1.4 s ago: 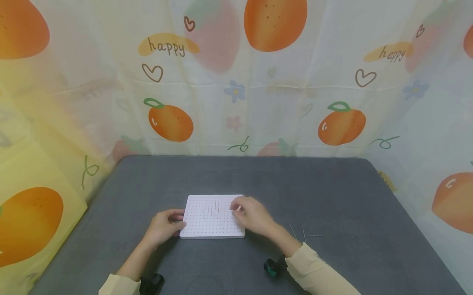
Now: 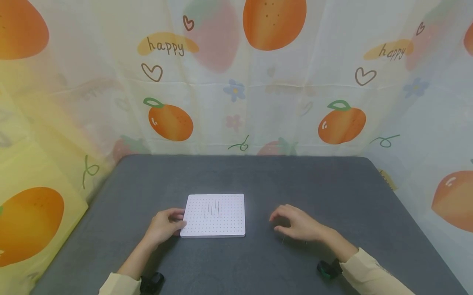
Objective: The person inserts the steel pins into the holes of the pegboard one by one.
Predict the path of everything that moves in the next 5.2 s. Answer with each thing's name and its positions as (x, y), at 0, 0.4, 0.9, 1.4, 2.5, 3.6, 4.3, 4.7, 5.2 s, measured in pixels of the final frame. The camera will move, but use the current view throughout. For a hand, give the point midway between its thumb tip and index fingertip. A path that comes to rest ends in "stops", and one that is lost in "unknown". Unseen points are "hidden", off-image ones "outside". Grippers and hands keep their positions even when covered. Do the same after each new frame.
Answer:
thin steel pin: (283, 240) (283, 240) (283, 240) (284, 237) (279, 222) (261, 218) (247, 214) (238, 212) (230, 212)
right hand: (268, 224) (274, 231) (276, 235) (279, 235) (273, 222) (257, 218) (243, 211) (235, 208) (227, 210)

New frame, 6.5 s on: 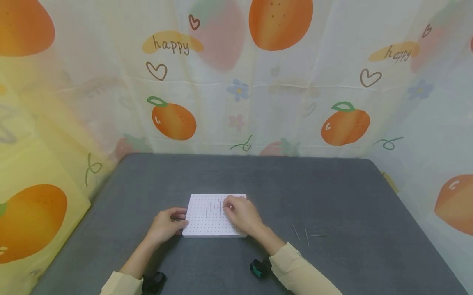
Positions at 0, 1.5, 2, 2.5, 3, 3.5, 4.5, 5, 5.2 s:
right hand: (221, 208) (238, 210) (253, 212) (273, 216) (299, 218) (313, 226) (314, 235) stops

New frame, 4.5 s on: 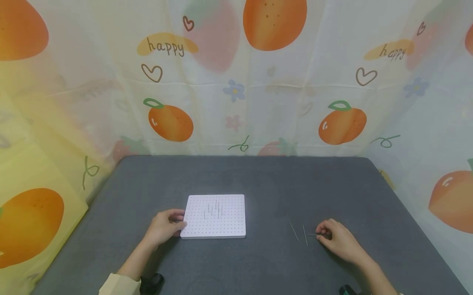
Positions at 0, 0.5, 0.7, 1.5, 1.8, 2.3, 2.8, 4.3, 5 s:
thin steel pin: (315, 234) (315, 234) (317, 234) (319, 229) (313, 222) (297, 213) (280, 207) (242, 206) (229, 206)
right hand: (312, 234) (313, 235) (313, 235) (312, 226) (307, 219) (291, 210) (275, 204) (238, 203) (227, 203)

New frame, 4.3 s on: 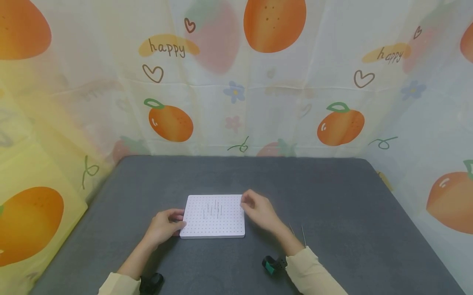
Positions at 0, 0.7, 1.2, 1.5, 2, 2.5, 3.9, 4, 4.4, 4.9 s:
thin steel pin: (241, 206) (229, 206) (225, 206) stops
right hand: (238, 203) (227, 203) (223, 204) (222, 204) (222, 205) (221, 206) (244, 206) (248, 205) (265, 203) (283, 213)

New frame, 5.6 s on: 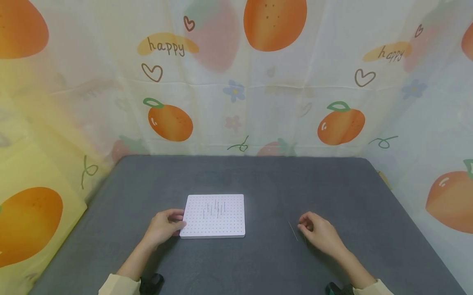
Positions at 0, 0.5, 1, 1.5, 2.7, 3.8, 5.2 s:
thin steel pin: (304, 234) (304, 234) (304, 234) (304, 234) (303, 232) (303, 234) (286, 218)
right hand: (294, 224) (293, 226) (293, 227) (295, 227) (299, 232) (299, 232) (282, 213)

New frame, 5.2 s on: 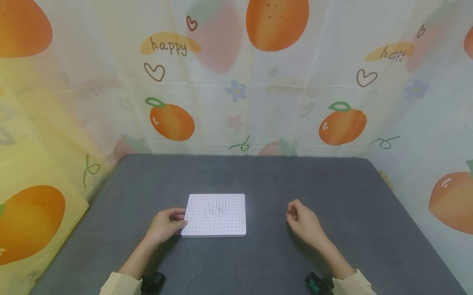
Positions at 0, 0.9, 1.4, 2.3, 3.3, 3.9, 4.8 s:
thin steel pin: (288, 216) (261, 209) (248, 208) (233, 208) stops
right hand: (284, 213) (257, 205) (244, 204) (230, 205) (226, 207) (227, 211) (250, 205)

